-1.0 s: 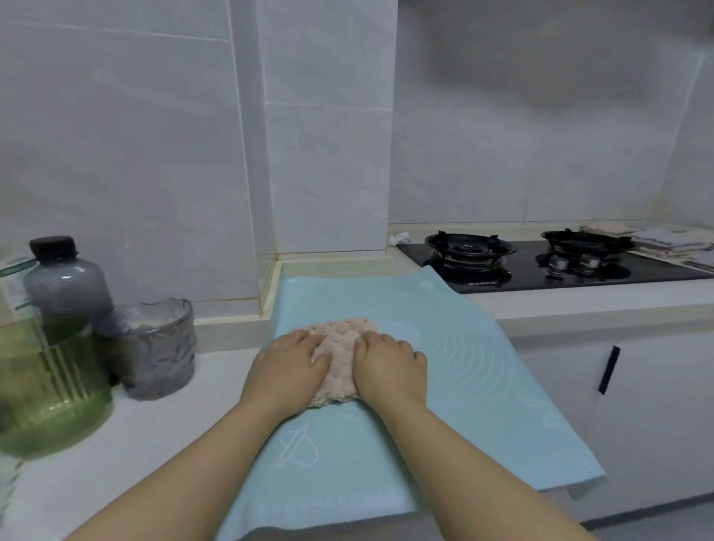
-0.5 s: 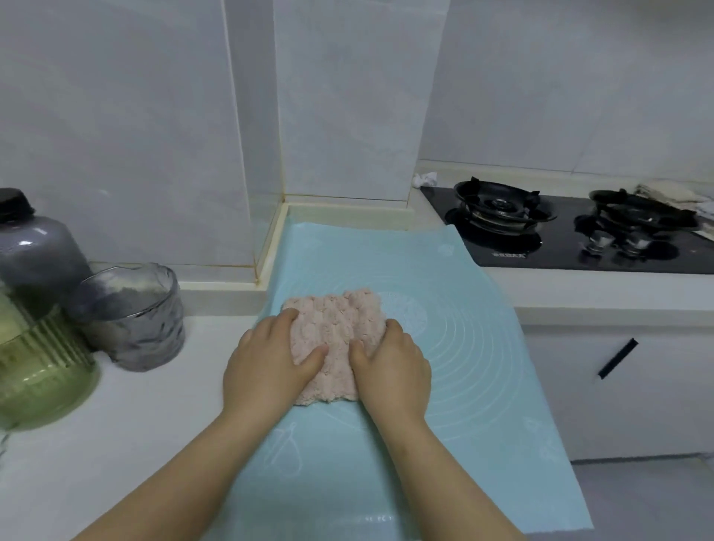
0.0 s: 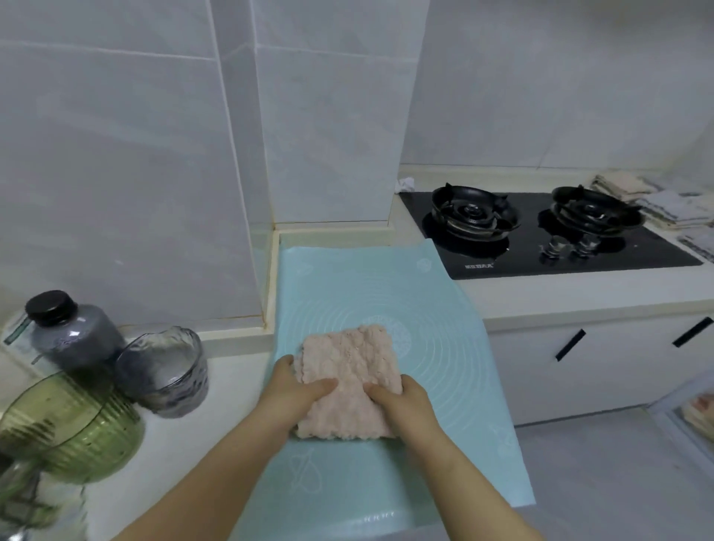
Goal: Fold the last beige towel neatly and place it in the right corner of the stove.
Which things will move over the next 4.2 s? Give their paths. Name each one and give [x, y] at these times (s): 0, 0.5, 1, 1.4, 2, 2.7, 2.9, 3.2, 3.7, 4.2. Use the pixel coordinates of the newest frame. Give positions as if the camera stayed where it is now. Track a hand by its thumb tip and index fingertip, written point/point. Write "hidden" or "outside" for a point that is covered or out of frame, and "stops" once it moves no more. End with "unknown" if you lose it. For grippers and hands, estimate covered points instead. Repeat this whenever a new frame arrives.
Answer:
folded beige towel: [348, 382] [479, 367] [659, 340] [687, 293] [704, 250] [669, 267] [681, 263] [665, 270] stops
left hand: [336, 376]/[301, 355] [485, 344]/[496, 337] [696, 307]/[705, 296] outside outside outside/[712, 237] outside outside/[701, 231] [697, 209]/[690, 208] [647, 186]/[634, 183]
right hand: [363, 385]/[369, 381] [541, 356]/[523, 363] outside outside outside outside outside outside/[708, 241] outside [709, 193]/[697, 192]

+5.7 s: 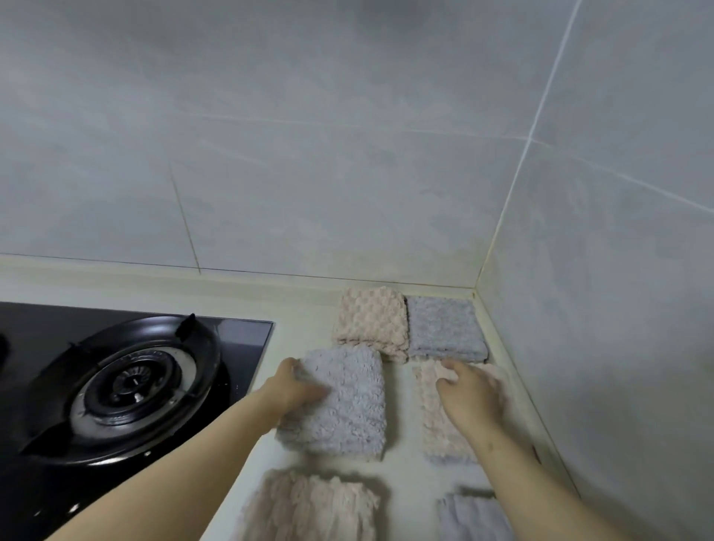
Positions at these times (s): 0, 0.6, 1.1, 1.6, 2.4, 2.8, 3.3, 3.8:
folded beige towel: [312, 511] [312, 511] [305, 537] [362, 529] [368, 490] stops
light gray-topped towel stack: [337, 399] [380, 402] [376, 392] stops
gray towel stack: [474, 520] [474, 520] [474, 520] [505, 533] [490, 502] stops
left hand: [328, 387]/[294, 356] [365, 403]/[327, 359] [280, 469]/[257, 429] outside/[298, 491] outside/[418, 519] outside/[414, 471] [437, 461]/[413, 407] [434, 461]/[413, 415]
right hand: [443, 379]/[441, 359] [469, 409]/[462, 385] [475, 461]/[465, 442] outside outside/[477, 529] [457, 533]/[466, 477] [463, 465]/[464, 424] [454, 445]/[463, 410]

